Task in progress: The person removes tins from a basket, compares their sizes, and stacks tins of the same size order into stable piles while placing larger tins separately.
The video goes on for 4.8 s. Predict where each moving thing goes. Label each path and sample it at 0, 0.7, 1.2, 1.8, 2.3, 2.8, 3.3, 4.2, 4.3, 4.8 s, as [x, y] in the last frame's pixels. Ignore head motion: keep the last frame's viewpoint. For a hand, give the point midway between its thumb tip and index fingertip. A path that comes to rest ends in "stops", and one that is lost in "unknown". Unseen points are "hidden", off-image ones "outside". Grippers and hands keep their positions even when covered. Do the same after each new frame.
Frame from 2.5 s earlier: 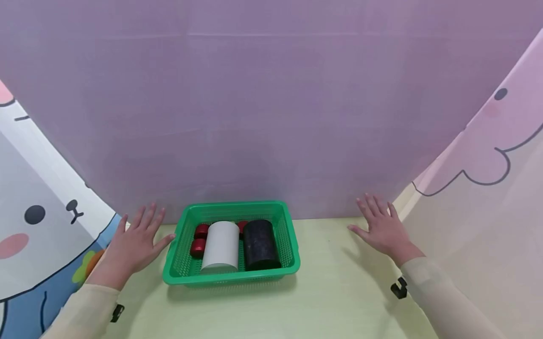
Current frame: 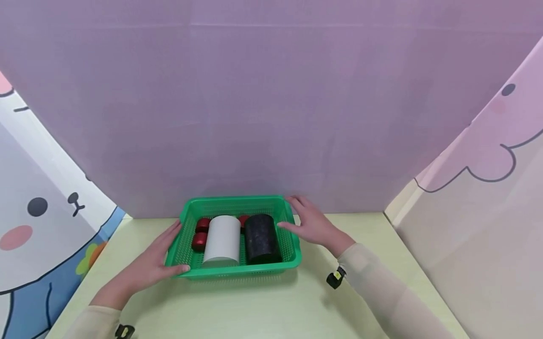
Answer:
large black tin: [262, 239] [262, 239] [262, 239] [260, 239] [259, 239] [259, 238] [259, 239] [259, 238] [259, 238] [265, 227]
right hand: [279, 211] [260, 215] [255, 221] [250, 226] [249, 227] [250, 228] [248, 231] [253, 230] [254, 230] [261, 217]

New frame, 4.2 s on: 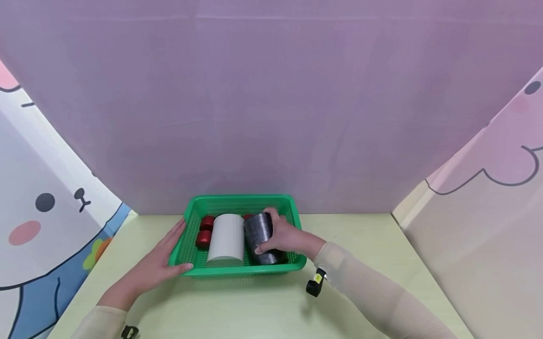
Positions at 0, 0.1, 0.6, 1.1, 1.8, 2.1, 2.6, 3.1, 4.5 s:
large black tin: [263, 238] [264, 238] [270, 227] [280, 218] [295, 206] [305, 205] [320, 202] [326, 203] [315, 212]
right hand: [257, 230] [258, 230] [266, 217] [278, 209] [296, 200] [306, 199] [321, 201] [326, 205] [315, 215]

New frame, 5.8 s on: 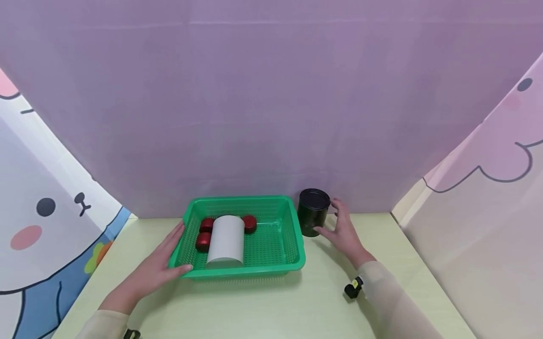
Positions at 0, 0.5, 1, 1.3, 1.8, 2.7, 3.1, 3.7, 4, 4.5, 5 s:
large white tin: [227, 241] [227, 241] [227, 241] [227, 241] [227, 241] [227, 241] [227, 241] [227, 242] [226, 241] [220, 241] [214, 242]
right hand: [323, 215] [319, 211] [292, 210] [276, 210] [254, 213] [229, 223] [226, 224] [224, 229] [222, 231] [214, 230] [207, 231]

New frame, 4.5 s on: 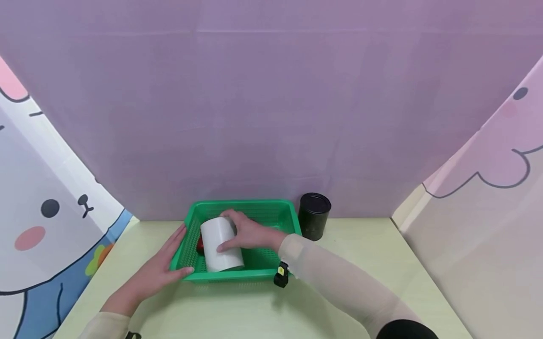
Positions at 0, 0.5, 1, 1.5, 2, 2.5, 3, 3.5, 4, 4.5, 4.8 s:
large white tin: [221, 244] [216, 245] [216, 244] [219, 240] [234, 229] [253, 217] [274, 212] [291, 211] [311, 212] [332, 213] [341, 212]
right hand: [215, 232] [208, 233] [209, 235] [216, 229] [234, 218] [255, 210] [278, 207] [296, 207] [318, 211] [340, 214] [348, 214]

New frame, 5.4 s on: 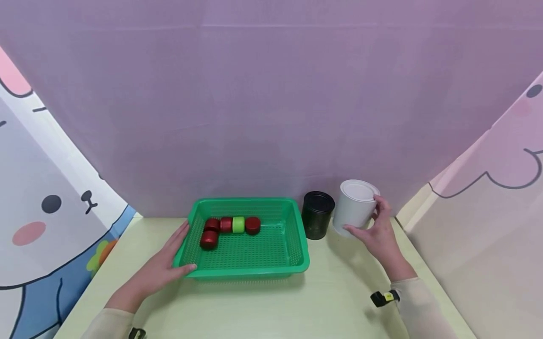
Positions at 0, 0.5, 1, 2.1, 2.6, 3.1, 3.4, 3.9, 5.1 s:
large white tin: [356, 209] [356, 209] [352, 213] [347, 217] stops
right hand: [359, 213] [358, 213] [354, 215] [350, 219] [350, 219] [351, 219] [354, 216] [333, 210] [256, 214]

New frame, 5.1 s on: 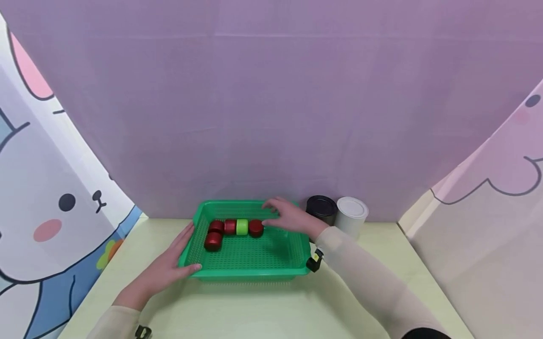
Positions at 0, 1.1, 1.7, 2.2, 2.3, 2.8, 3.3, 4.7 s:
small red tin: [255, 228] [255, 228] [256, 228] [256, 231] [256, 232] [258, 233] [257, 225] [271, 214]
right hand: [260, 216] [253, 223] [252, 228] [252, 232] [253, 233] [254, 235] [252, 226] [268, 214]

